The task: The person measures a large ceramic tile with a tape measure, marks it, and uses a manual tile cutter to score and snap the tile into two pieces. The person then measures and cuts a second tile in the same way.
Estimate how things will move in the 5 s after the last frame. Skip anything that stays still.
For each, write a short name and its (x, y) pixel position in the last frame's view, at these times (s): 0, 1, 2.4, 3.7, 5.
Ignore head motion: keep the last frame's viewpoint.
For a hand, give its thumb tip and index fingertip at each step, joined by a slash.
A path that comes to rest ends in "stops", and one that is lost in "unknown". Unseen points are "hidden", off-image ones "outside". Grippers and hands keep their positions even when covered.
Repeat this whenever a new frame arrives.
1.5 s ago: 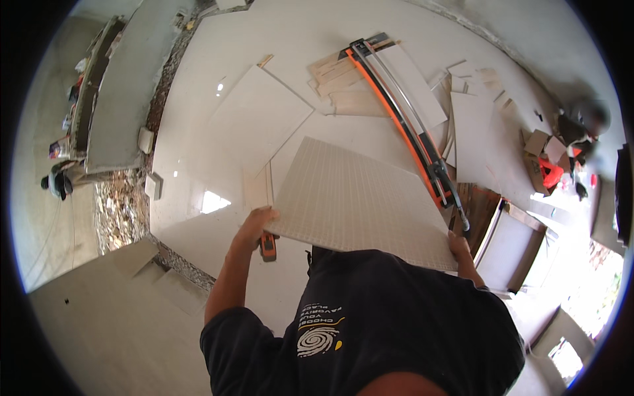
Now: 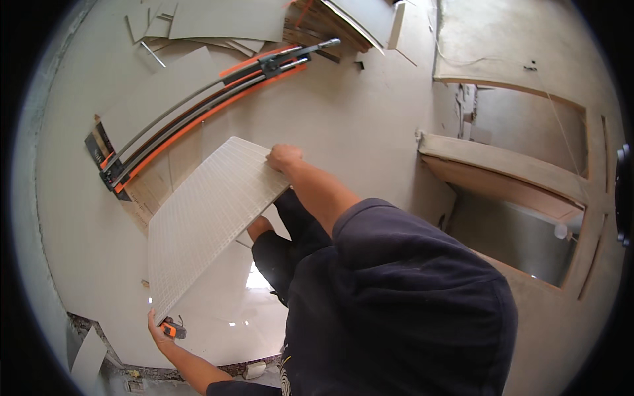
large square beige tile: (206, 218) (188, 217) (200, 194) (182, 220) (194, 206)
orange and black tape measure: (173, 330) (158, 319) (175, 283) hidden (181, 256)
left hand: (149, 308)/(156, 310) (137, 297)/(144, 300) (182, 241)/(175, 240) unknown
right hand: (272, 160)/(274, 157) (268, 151)/(283, 147) (287, 138)/(277, 120) (209, 122)/(207, 122) (205, 148)/(219, 140)

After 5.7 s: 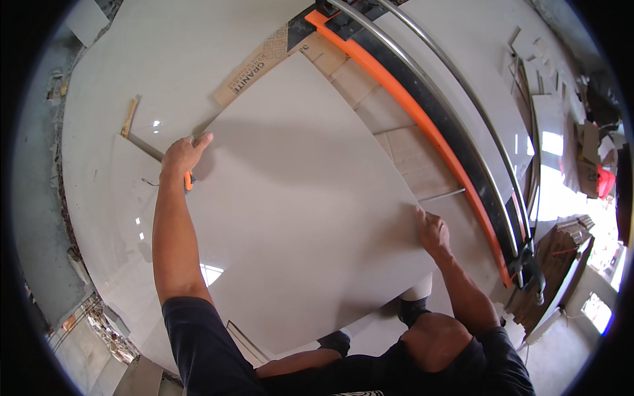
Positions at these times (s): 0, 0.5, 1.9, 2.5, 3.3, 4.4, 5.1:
large square beige tile: (297, 203) (307, 216) (311, 227) stops
orange and black tape measure: (188, 180) (192, 199) (512, 234) (520, 238) (523, 228) (519, 229) (229, 344)
rectangular cut beige tile: (466, 74) (466, 74) (469, 102) (474, 101) (511, 114) (535, 155) (553, 153)
left hand: (210, 135)/(191, 144) (202, 151)/(186, 151) (524, 185)/(509, 194) (537, 191)/(505, 193) (545, 202)/(530, 204) (539, 175)/(521, 182) (216, 309)/(200, 312)
right hand: (416, 208)/(422, 227) (416, 214)/(418, 222) (518, 98)/(517, 109) (522, 96)/(519, 109) (562, 164)/(554, 172) (551, 192)/(548, 197) (457, 198)/(457, 181)

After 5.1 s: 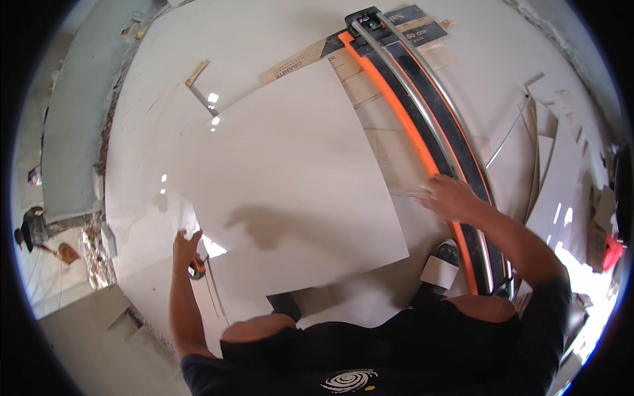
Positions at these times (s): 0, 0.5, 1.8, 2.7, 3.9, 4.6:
large square beige tile: (295, 183) (287, 173) (320, 185) (330, 178) (309, 172) (309, 172)
orange and black tape measure: (196, 267) (207, 259) (221, 241) (217, 244) (233, 197) (210, 127)
small marking pencil: hidden (390, 166) (452, 181) (439, 185) hidden hidden
left hand: (200, 231)/(187, 233) (210, 232)/(212, 239) (232, 209)/(227, 220) (213, 206)/(219, 215) (243, 194)/(242, 186) (222, 114)/(219, 115)
right hand: (425, 197)/(433, 187) (378, 158)/(390, 171) (445, 171)/(449, 186) (429, 177)/(441, 179) (274, 179)/(276, 171) (391, 62)/(396, 69)

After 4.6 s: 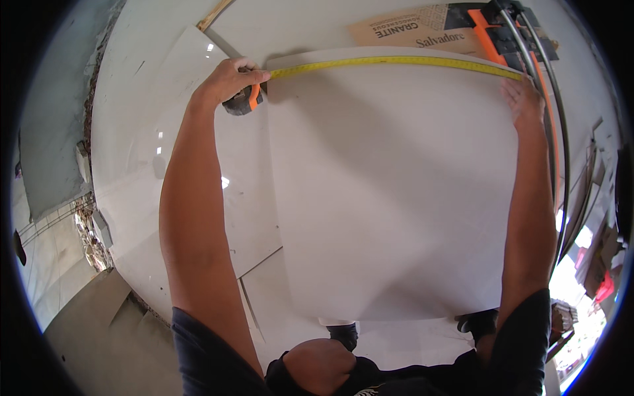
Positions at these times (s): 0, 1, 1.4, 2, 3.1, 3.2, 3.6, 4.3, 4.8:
small marking pencil: hidden hidden hidden hidden hidden hidden (519, 80) (518, 79) (524, 110)
left hand: (270, 78)/(259, 77) (266, 73)/(264, 70) (265, 71)/(260, 69) (267, 72)/(265, 70) (262, 74)/(259, 80) (264, 73)/(258, 83) (259, 73)/(256, 78) (258, 73)/(254, 78) (258, 68)/(255, 73)
right hand: (522, 74)/(516, 78) (521, 74)/(514, 79) (520, 74)/(512, 80) (519, 74)/(510, 81) (518, 75)/(507, 81) (521, 77)/(510, 80) (515, 75)/(509, 77) (513, 73)/(509, 76) (524, 108)/(514, 108)

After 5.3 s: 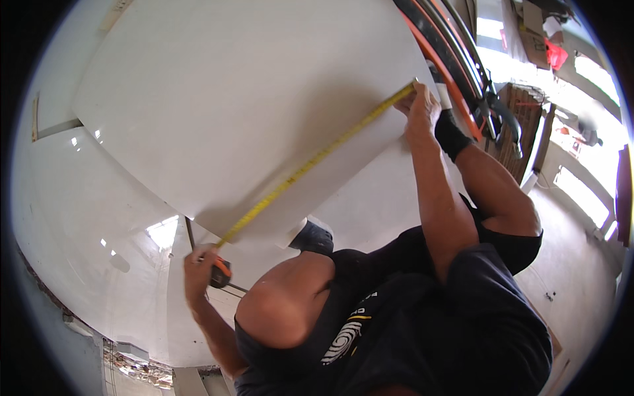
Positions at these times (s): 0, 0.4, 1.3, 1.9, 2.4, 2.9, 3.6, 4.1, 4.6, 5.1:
orange and black tape measure: (218, 272) (252, 273) (258, 273) (258, 272) (257, 271) (254, 277) stops
small marking pencil: (416, 83) (436, 106) (437, 104) (436, 102) (436, 103) (431, 109) (423, 118) stops
left hand: (212, 246)/(215, 249) (253, 253)/(253, 257) (260, 257)/(260, 258) (262, 256)/(262, 255) (261, 256)/(261, 257) (259, 259)/(257, 263) (256, 261)/(256, 264) stops
right hand: (420, 82)/(410, 87) (435, 105)/(429, 107) (434, 103)/(430, 105) (434, 102)/(430, 104) (435, 103)/(430, 105) (432, 115)/(426, 115) (424, 116)/(417, 117) stops

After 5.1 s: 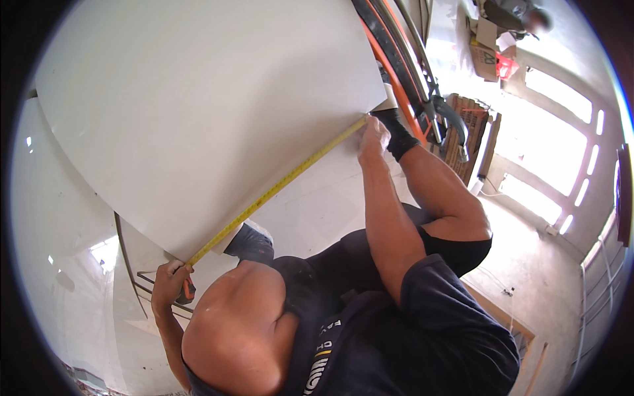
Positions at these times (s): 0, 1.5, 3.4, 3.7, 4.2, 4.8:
large square beige tile: (200, 107) (211, 44) (279, 18) (276, 5) (270, 5) (278, 27)
left hand: (186, 270)/(189, 274) (141, 229)/(159, 239) (233, 212)/(231, 217) (229, 192)/(228, 204) (211, 191)/(208, 199) (181, 185)/(184, 193)
right hand: (370, 117)/(362, 120) (360, 74)/(357, 73) outside outside outside (389, 25)/(386, 26)

